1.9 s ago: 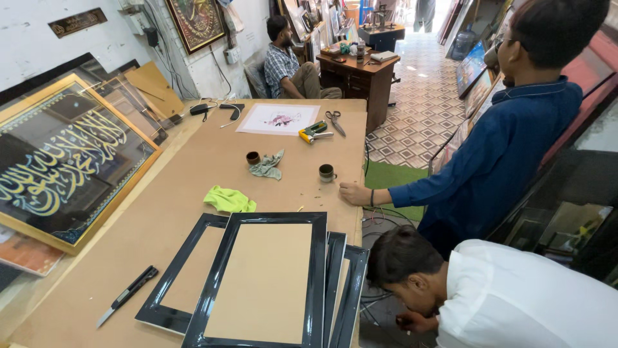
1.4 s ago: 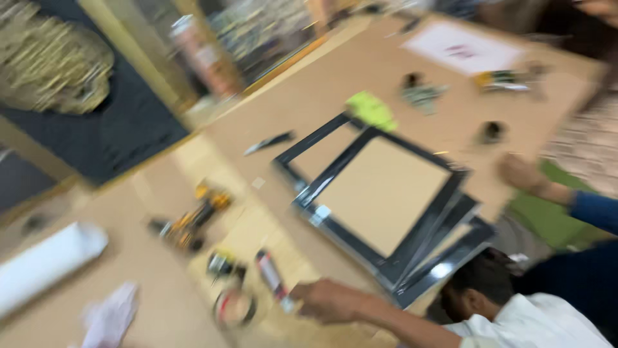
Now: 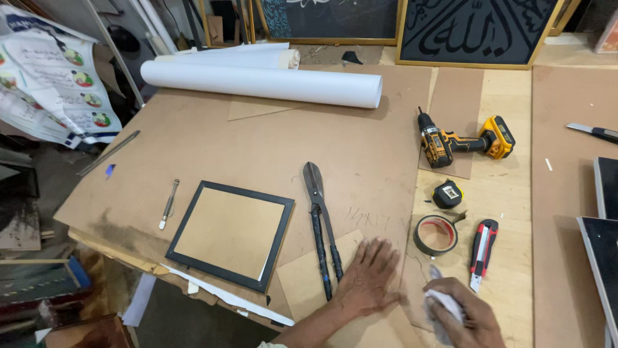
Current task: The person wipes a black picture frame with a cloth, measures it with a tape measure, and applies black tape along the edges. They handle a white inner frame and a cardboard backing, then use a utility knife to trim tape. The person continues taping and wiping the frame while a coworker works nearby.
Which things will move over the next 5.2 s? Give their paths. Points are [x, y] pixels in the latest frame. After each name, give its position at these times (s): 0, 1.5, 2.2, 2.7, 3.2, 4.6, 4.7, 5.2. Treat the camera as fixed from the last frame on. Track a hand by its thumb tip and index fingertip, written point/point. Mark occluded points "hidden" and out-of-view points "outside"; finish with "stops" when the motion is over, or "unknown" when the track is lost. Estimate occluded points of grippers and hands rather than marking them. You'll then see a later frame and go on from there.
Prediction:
white wiping cloth: [442, 307] outside outside outside outside outside outside outside
black-backed white picture frame with leaf print: [604, 271] [604, 271] [604, 271] outside outside outside outside outside
left hand: [403, 297]/[393, 252] outside outside/[586, 321] outside/[612, 338] outside/[602, 334] outside outside outside
right hand: [434, 308]/[431, 297] outside outside outside outside outside outside outside

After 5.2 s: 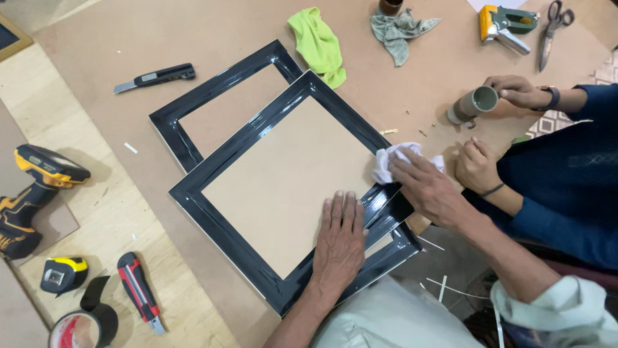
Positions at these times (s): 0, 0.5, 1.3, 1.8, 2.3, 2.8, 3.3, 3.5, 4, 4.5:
white wiping cloth: [398, 160] [328, 109] [288, 101] [293, 89] [237, 211] [328, 230] [381, 83] stops
black-backed white picture frame with leaf print: [288, 186] [289, 190] [291, 191] [297, 183] [287, 185] [288, 194] [284, 185] [288, 188] [411, 37] [349, 55]
left hand: [365, 231]/[356, 202] [366, 231]/[357, 200] [358, 241]/[333, 207] [296, 283]/[234, 253] [302, 301]/[222, 258] [234, 260]/[193, 246] [197, 217]/[204, 218] [182, 224]/[173, 220] [221, 53]/outside [169, 63]/[172, 68]
right hand: [407, 202]/[388, 175] [331, 143]/[328, 105] [285, 145]/[285, 102] [239, 133]/[258, 92] [238, 279]/[213, 240] [357, 257]/[335, 247] [345, 307]/[308, 254] [329, 272]/[311, 250] [593, 28]/outside outside

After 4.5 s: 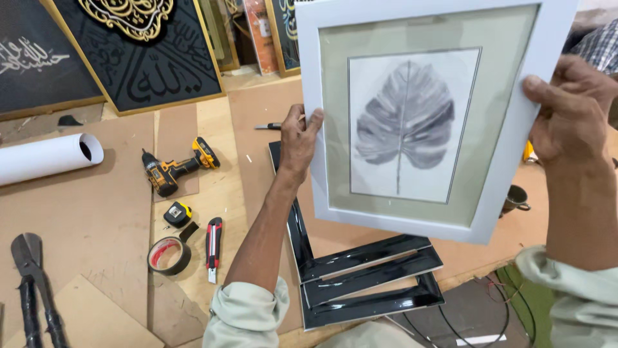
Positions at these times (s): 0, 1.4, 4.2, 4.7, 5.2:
black-backed white picture frame with leaf print: [410, 121] [340, 84] [375, 178] [371, 175] [333, 190]
left hand: [320, 107]/[317, 112] [314, 149]/[279, 143] unknown
right hand: [532, 80]/[535, 64] [348, 25]/[347, 2] [400, 206]/[415, 189] [397, 206]/[409, 186] [394, 221]/[413, 200]

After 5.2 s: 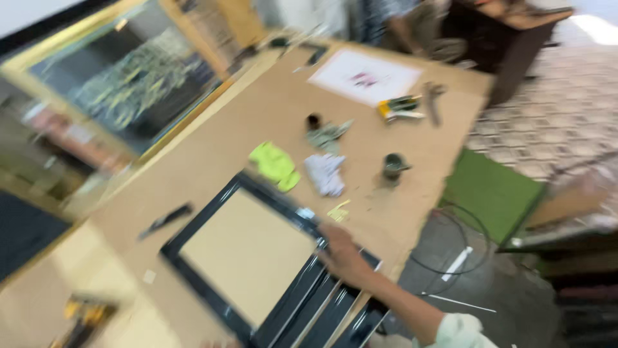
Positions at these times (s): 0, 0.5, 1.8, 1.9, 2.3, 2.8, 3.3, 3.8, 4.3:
yellow and black tape measure: outside outside outside outside outside outside [241, 339] outside outside
roll of black tape: outside outside [121, 345] [128, 339] [134, 340] stops
left hand: [231, 323]/[212, 322] outside [143, 333]/outside [160, 327]/outside outside outside [250, 334]/[223, 313] outside outside
right hand: [313, 253]/[316, 223] [352, 280]/[349, 261] outside outside [304, 345]/[291, 338] [211, 329]/[190, 317] [267, 292]/[259, 280] [227, 190]/[228, 187] outside

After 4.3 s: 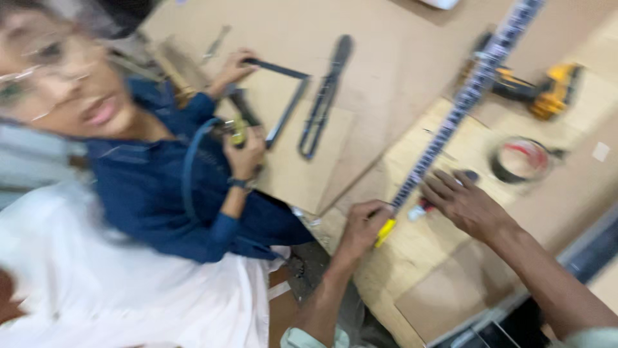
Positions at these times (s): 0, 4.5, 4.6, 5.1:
yellow and black tape measure: [385, 229] [453, 277] [449, 277] [481, 286]
red and black utility knife: [433, 198] outside outside outside
left hand: [389, 212]/[392, 217] [463, 279]/[453, 277] [459, 282]/[450, 278] [489, 298]/[473, 291]
right hand: [447, 205]/[425, 184] outside outside outside

